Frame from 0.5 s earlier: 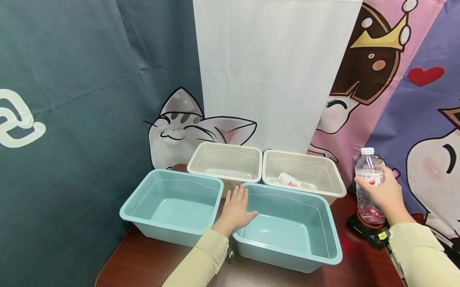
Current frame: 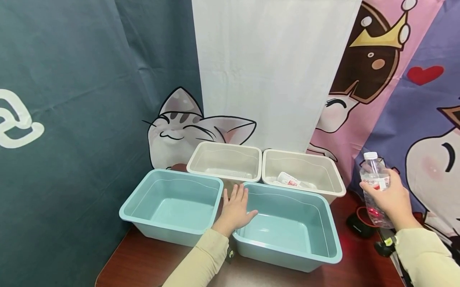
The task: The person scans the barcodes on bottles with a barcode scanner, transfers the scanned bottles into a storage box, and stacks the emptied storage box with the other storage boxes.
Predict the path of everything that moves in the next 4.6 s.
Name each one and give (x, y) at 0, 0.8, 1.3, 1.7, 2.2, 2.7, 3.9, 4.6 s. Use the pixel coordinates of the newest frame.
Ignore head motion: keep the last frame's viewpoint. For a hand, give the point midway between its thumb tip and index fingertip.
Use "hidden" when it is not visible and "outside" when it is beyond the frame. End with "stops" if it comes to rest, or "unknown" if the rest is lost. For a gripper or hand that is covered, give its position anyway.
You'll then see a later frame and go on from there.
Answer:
clear plastic water bottle with white cap: (377, 190) (380, 201) (378, 203) (377, 205) (375, 208) (373, 211) (370, 217) (367, 221)
right hand: (376, 177) (377, 187) (374, 192) (374, 197) (373, 201) (370, 206) (367, 214) (363, 219)

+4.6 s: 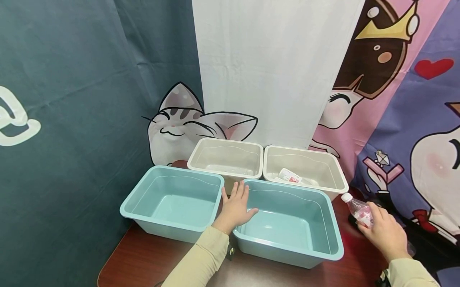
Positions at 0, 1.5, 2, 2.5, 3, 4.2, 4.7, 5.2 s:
clear plastic water bottle with white cap: (369, 219) (375, 211) (378, 206) (375, 200) (367, 193) (339, 175) (326, 171) (313, 167)
right hand: (366, 217) (371, 207) (372, 201) (368, 195) (359, 189) (331, 172) (317, 168) (303, 163)

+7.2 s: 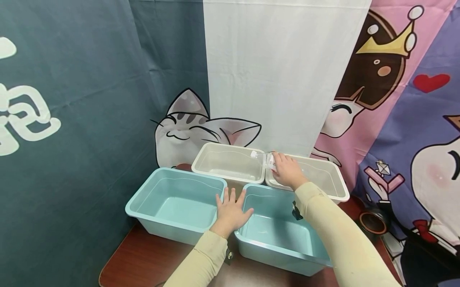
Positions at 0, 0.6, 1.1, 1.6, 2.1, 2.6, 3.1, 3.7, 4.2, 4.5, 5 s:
clear plastic water bottle with white cap: (277, 164) (269, 164) (262, 163) (256, 163) (255, 163) (252, 163) (245, 161) (240, 161) (237, 162) (233, 171) (233, 171)
right hand: (273, 162) (264, 163) (259, 163) (253, 162) (252, 162) (249, 161) (242, 160) (237, 160) (234, 161) (236, 159) (245, 158)

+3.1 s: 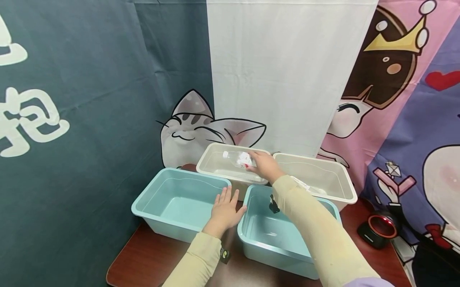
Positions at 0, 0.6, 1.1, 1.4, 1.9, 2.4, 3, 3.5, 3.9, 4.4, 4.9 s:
clear plastic water bottle with white cap: (249, 162) (244, 162) (241, 162) (236, 173) stops
right hand: (247, 160) (241, 161) (238, 161) (240, 159) (249, 158) (255, 158) (263, 159) (281, 160) (297, 162) (316, 166) (330, 173)

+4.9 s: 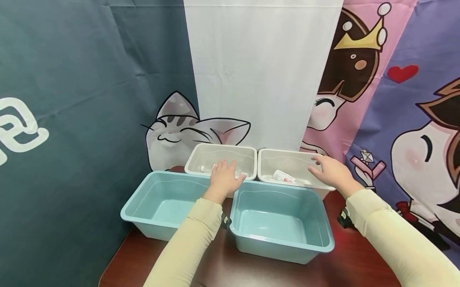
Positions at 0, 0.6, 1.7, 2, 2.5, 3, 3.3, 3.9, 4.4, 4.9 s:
light blue plastic storage box: (280, 221) (280, 221) (280, 221) (280, 219) (279, 213) (280, 205) (280, 202) (276, 195) (271, 189) (264, 184)
left hand: (239, 168) (240, 179) (237, 187) (236, 185) (234, 179) (232, 169) (231, 165) (227, 156) (224, 148) (219, 142)
right hand: (310, 164) (320, 181) (323, 197) (324, 195) (325, 189) (331, 179) (333, 174) (334, 167) (329, 161) (321, 156)

